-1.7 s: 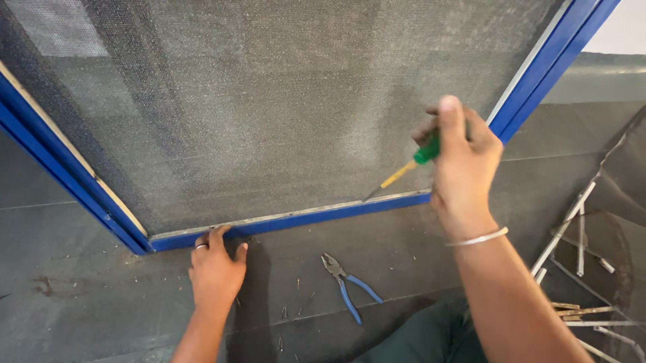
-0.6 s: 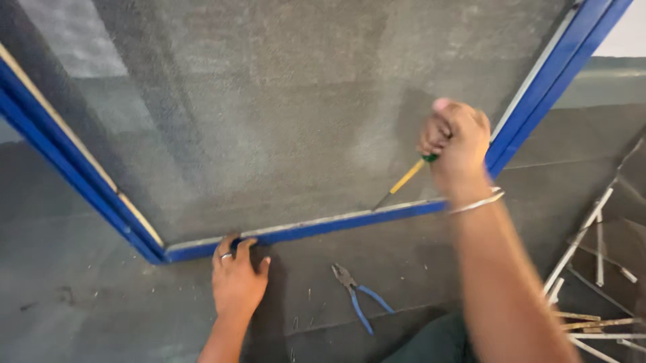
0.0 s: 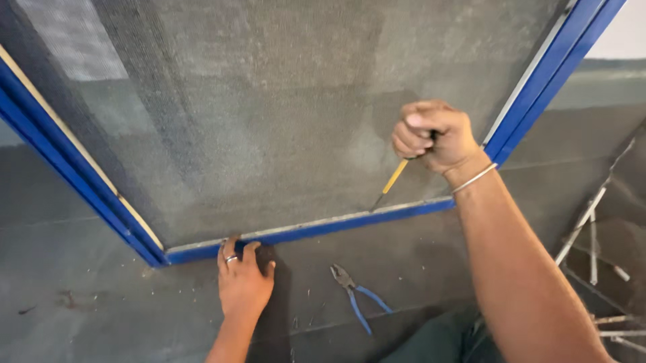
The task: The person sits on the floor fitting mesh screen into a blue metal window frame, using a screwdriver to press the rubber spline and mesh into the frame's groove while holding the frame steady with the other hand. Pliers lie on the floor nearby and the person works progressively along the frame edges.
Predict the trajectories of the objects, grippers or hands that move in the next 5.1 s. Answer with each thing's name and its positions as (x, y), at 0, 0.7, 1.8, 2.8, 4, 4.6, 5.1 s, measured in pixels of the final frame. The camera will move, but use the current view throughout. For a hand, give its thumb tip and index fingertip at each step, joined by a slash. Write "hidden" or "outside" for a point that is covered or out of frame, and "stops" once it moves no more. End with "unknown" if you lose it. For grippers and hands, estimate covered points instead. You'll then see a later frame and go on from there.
screwdriver with green handle and yellow shaft: (406, 161) (413, 165) (406, 175) (383, 189) (379, 186) (411, 149) (386, 158)
left hand: (270, 266)/(254, 244) (272, 265)/(256, 241) (273, 268)/(257, 242) (273, 268)/(257, 242) (274, 267)/(258, 242) (414, 151)/(414, 113) (414, 133)/(413, 103)
right hand: (421, 98)/(432, 122) (444, 78)/(435, 100) (441, 113)/(429, 149) (386, 123)/(394, 158) (376, 134)/(390, 163) (413, 146)/(422, 129) (425, 186)/(420, 182)

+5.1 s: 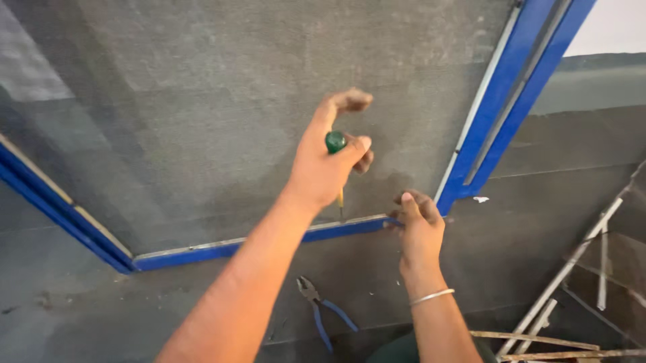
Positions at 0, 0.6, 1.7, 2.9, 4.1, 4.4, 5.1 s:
screwdriver with green handle and yellow shaft: (338, 166) (332, 149) (291, 185) (394, 177) (344, 167) (334, 162) (338, 173)
blue metal window frame with mesh screen: (257, 116) (257, 116) (257, 116) (272, 123) (199, 131) (201, 135) (192, 129)
left hand: (365, 141)/(363, 109) (361, 125)/(347, 127) (293, 172)/(293, 140) (391, 140)/(382, 169) (351, 109)/(356, 133) (341, 99)/(320, 127) (353, 125)/(370, 126)
right hand: (404, 195)/(400, 192) (384, 197)/(378, 200) (335, 217)/(345, 219) (436, 206)/(447, 204) (374, 220)/(385, 208) (375, 222)/(387, 209) (380, 221)/(390, 208)

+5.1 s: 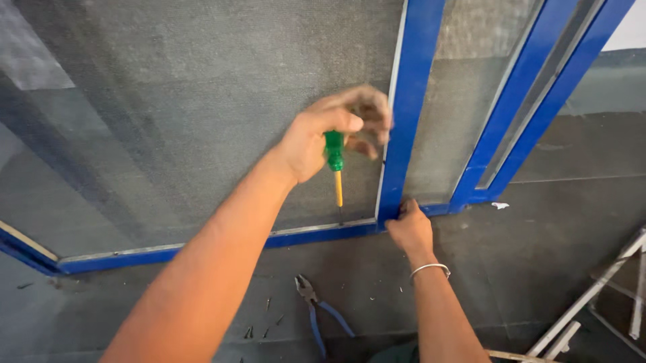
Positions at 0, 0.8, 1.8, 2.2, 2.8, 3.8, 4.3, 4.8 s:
screwdriver with green handle and yellow shaft: (337, 169) hidden (352, 157) (346, 162) (336, 169) (316, 142) (337, 172) (322, 157)
blue metal window frame with mesh screen: (197, 119) (201, 130) (237, 122) (198, 113) (210, 109) (207, 112) stops
left hand: (355, 118)/(374, 120) (360, 105)/(358, 136) (378, 86)/(357, 124) (305, 102)/(325, 128) (342, 114)/(326, 141) (301, 112)/(317, 138) (358, 143)/(328, 169) (305, 119)/(330, 150)
right hand: (390, 221)/(402, 209) (389, 221)/(403, 209) (393, 219)/(395, 208) (395, 214)/(399, 205) (398, 213)/(396, 204) stops

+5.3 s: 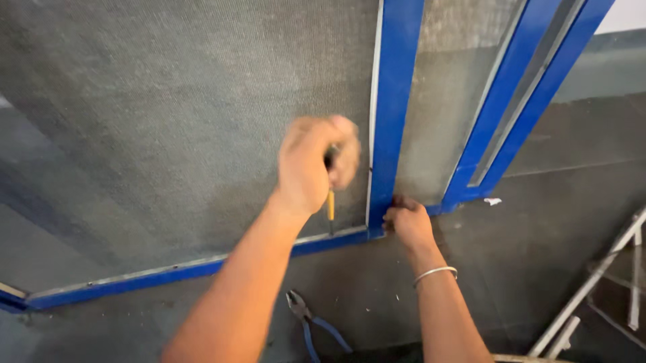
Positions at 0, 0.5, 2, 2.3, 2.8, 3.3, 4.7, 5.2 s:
screwdriver with green handle and yellow shaft: (330, 188) (347, 197) (305, 159) (310, 177) (306, 193) (345, 170) (379, 191) (320, 187)
blue metal window frame with mesh screen: (177, 131) (164, 121) (142, 113) (148, 117) (157, 120) (167, 118) (203, 131) (172, 127)
left hand: (334, 129)/(339, 164) (381, 153)/(352, 179) (301, 89)/(293, 119) (295, 77)/(302, 110) (264, 96)/(286, 123) (371, 106)/(347, 135) (403, 221)/(395, 233) (325, 97)/(329, 132)

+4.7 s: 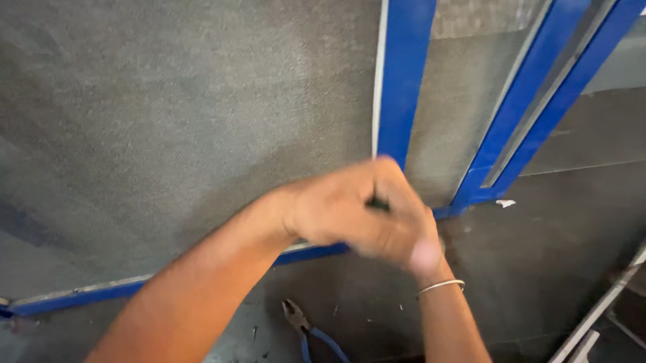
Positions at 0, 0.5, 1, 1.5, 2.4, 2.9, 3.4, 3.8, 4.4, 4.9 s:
screwdriver with green handle and yellow shaft: (376, 205) (310, 198) (372, 221) (312, 193) (383, 197) (253, 134) (321, 214) (317, 204) (330, 202) (321, 191)
blue metal window frame with mesh screen: (182, 131) (151, 125) (174, 126) (162, 130) (187, 132) (157, 131) (154, 126) (163, 131) (126, 146) (126, 146)
left hand: (404, 242)/(394, 253) (314, 95)/(320, 134) (447, 246)/(431, 260) (310, 68)/(311, 125) (456, 174)/(444, 194) (277, 79)/(296, 121) (321, 185)/(359, 167) (330, 171)/(339, 151) (360, 205)/(358, 162) (360, 186)/(342, 149)
right hand: (383, 216)/(382, 207) (392, 211)/(388, 201) (398, 208)/(392, 198) (394, 215)/(390, 207) (392, 215)/(390, 211) (391, 210)/(386, 196) (390, 207)/(385, 200) (397, 205)/(395, 186) (387, 174)/(389, 156) (357, 211)/(358, 197)

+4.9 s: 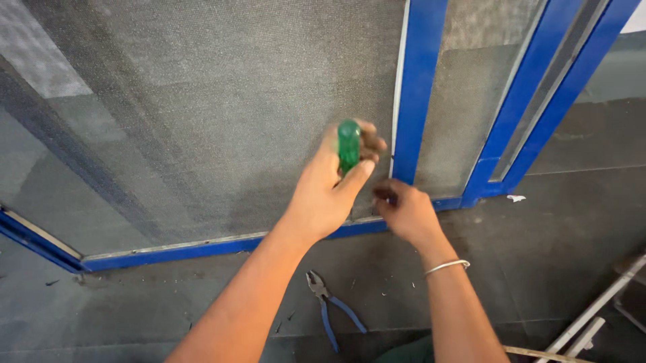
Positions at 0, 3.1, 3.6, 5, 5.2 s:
screwdriver with green handle and yellow shaft: (349, 166) hidden (491, 221) hidden hidden
blue metal window frame with mesh screen: (207, 119) outside (225, 89) (106, 89) (124, 103)
left hand: (382, 161)/(367, 133) (153, 223)/(156, 218) (34, 226)/(26, 224) (157, 222)/(161, 215) (223, 233)/(235, 229)

